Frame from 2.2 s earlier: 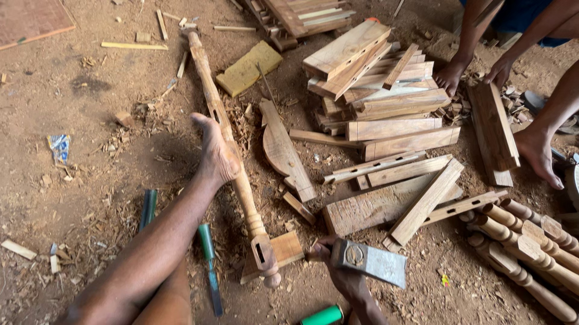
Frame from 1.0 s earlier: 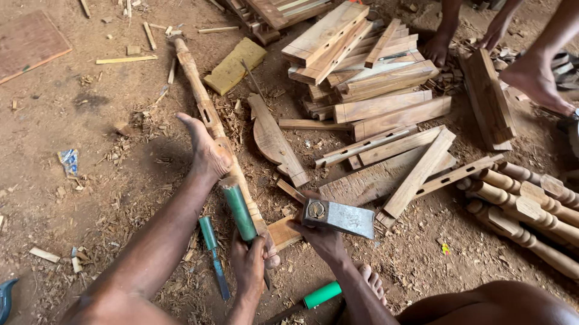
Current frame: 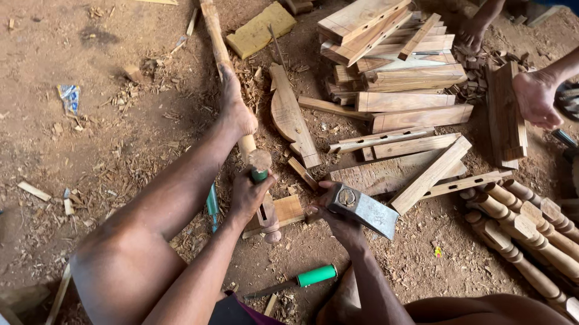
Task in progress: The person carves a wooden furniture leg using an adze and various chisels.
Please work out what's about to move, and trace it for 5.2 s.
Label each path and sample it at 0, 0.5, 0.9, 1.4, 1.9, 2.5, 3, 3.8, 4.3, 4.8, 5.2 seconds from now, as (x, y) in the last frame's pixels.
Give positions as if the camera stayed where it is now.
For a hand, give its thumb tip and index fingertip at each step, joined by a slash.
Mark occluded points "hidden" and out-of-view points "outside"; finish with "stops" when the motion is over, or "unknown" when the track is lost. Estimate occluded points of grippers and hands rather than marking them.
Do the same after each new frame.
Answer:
steel adze with wooden handle: (360, 209) (362, 211) (360, 209) (362, 212) (360, 212) (354, 216) (343, 165) (320, 162) (303, 176) (315, 180) (369, 227)
wide chisel with dark green handle: (260, 172) (273, 180) (276, 182) (279, 179) (278, 179) (278, 173) (279, 177) (276, 183) (273, 180) (276, 193) (279, 209)
left hand: (274, 176)/(269, 180) (294, 179)/(286, 171) (295, 184)/(287, 184) (297, 183)/(293, 177) (297, 183)/(290, 182) (295, 176)/(293, 172) (296, 184)/(295, 174) (294, 191)/(295, 179) (293, 189)/(292, 180) (292, 196)/(297, 190) (294, 204)/(283, 209)
right hand: (312, 207)/(320, 186) (313, 211)/(322, 189) (312, 213)/(320, 189) (313, 212)/(321, 190) (312, 214)/(319, 191) (310, 207)/(312, 200) (294, 188)/(308, 166) (279, 195)/(300, 161) (280, 193)/(287, 180) (298, 201)/(309, 179) (325, 203)/(337, 209)

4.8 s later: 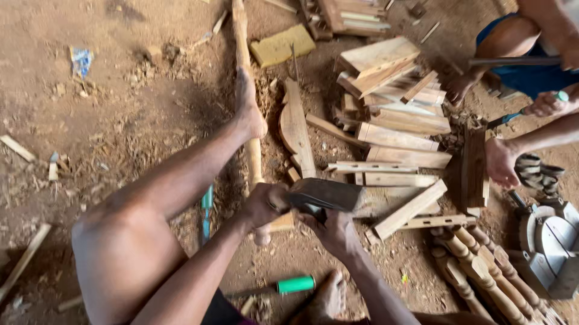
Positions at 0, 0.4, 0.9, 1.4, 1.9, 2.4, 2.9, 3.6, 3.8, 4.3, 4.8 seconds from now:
steel adze with wooden handle: (324, 196) (360, 249) (362, 238) (362, 239) (359, 235) (321, 187) (308, 188) (328, 223) (345, 242) (365, 237) (363, 235)
wide chisel with dark green handle: (276, 200) (282, 217) (282, 189) (281, 188) (281, 192) (277, 191) (272, 190) (274, 192) (269, 183) (276, 185) (246, 188)
left hand: (294, 207)/(298, 202) (302, 215)/(289, 218) (302, 198)/(300, 192) (302, 195)/(299, 189) (300, 196)/(297, 192) (300, 199)/(300, 189) (295, 204)/(296, 196) (288, 199)/(285, 190) (286, 185)/(282, 179) (290, 189)/(284, 179) (268, 181)/(262, 187)
right hand: (304, 213)/(317, 193) (322, 219)/(330, 227) (320, 214)/(331, 220) (323, 213)/(326, 218) (319, 213)/(325, 216) (314, 194)/(306, 188) (316, 204)/(313, 194) (303, 221)/(302, 211) (306, 224)/(303, 221) (324, 221)/(327, 213) (323, 216)/(325, 210)

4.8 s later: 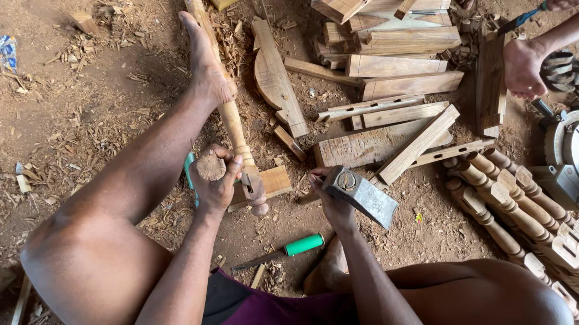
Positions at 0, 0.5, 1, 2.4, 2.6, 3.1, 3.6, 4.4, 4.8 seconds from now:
steel adze with wooden handle: (359, 194) (359, 194) (356, 192) (359, 166) (254, 162) (265, 168) (281, 168) (356, 191) (351, 190)
wide chisel with dark green handle: (214, 169) (214, 170) (221, 178) (231, 169) (227, 166) (237, 165) (241, 169) (216, 165) (212, 167)
left hand: (238, 156)/(232, 164) (238, 156)/(232, 165) (245, 164)/(240, 172) (248, 162)/(243, 160) (250, 165)/(249, 166) (258, 168)/(257, 162) (262, 177)/(260, 174) (238, 155)/(239, 162) (231, 153)/(233, 160)
right hand: (312, 180)/(314, 173) (310, 178)/(312, 174) (308, 179)/(311, 170) (284, 163)/(289, 155) (271, 169)/(278, 170) (283, 183)/(288, 174) (283, 183)/(281, 182) (310, 181)/(313, 176) (304, 182)/(305, 177)

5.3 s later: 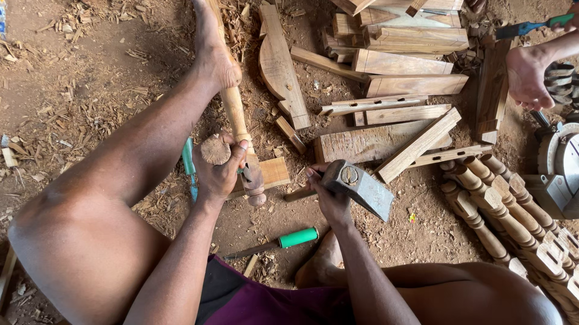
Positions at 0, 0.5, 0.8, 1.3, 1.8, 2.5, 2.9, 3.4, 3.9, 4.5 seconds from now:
steel adze with wooden handle: (357, 188) (339, 191) (307, 185) (332, 167) (372, 178) (373, 195) (364, 196) (365, 195) (362, 193) (301, 145)
wide chisel with dark green handle: (220, 154) (234, 172) (237, 167) (242, 159) (256, 155) (224, 148) (261, 138) (267, 133) (266, 131) (265, 136)
left hand: (242, 143)/(242, 147) (257, 161)/(253, 166) (235, 166)/(239, 152) (269, 155)/(265, 156) (274, 157)/(268, 156) (252, 141)/(245, 150) (278, 144)/(268, 135) (294, 134)/(279, 131) (292, 131)/(280, 127) (287, 149)/(286, 121)
right hand: (310, 175)/(311, 172) (292, 176)/(293, 171) (282, 166)/(279, 165) (305, 154)/(309, 151) (307, 150)/(312, 139) (327, 179)/(327, 181) (315, 180)/(318, 176) (316, 179)/(319, 175) (313, 179)/(314, 173) (298, 156)/(289, 146)

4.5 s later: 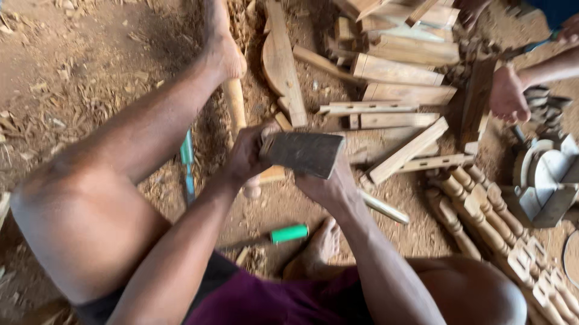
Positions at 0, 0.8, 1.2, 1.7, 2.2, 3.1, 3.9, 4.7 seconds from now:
steel adze with wooden handle: (303, 153) (346, 209) (358, 195) (354, 199) (352, 199) (359, 108) (369, 145) (313, 166)
wide chisel with dark green handle: (267, 142) (257, 155) (256, 145) (256, 139) (254, 138) (253, 132) (257, 152) (258, 164)
left hand: (288, 156)/(288, 129) (283, 165)/(270, 167) (283, 149)/(266, 156) (282, 138)/(266, 149) (280, 136)/(266, 146) (277, 136)/(272, 133) (275, 157)/(268, 156) (278, 170)/(275, 162)
right hand: (300, 164)/(291, 154) (300, 185)/(305, 181) (314, 176)/(314, 175) (308, 179)/(309, 175) (307, 179)/(306, 175) (299, 134)/(299, 121) (303, 151)/(301, 146) (300, 180)/(301, 173)

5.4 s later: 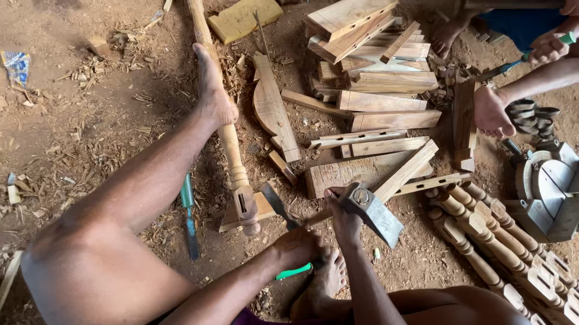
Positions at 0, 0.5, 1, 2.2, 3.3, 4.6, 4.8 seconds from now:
steel adze with wooden handle: (370, 213) (364, 212) (372, 211) (367, 209) (365, 209) (304, 185) (327, 235)
wide chisel with dark green handle: (291, 223) (278, 217) stops
narrow chisel with bright green handle: (282, 274) (287, 271) (290, 275) (256, 172) (228, 169) (243, 187) (244, 169)
left hand: (323, 251)/(316, 253) (280, 275)/(279, 262) (279, 284)/(282, 273) (267, 176)/(258, 159) (248, 157)/(245, 171) (262, 177)/(260, 180) (265, 167)/(256, 178)
right hand: (331, 197)/(331, 192) (325, 196)/(324, 190) (332, 192)/(332, 187) (325, 192)/(326, 187) (323, 192)/(324, 187) (282, 199)/(278, 189) (272, 227)/(274, 216)

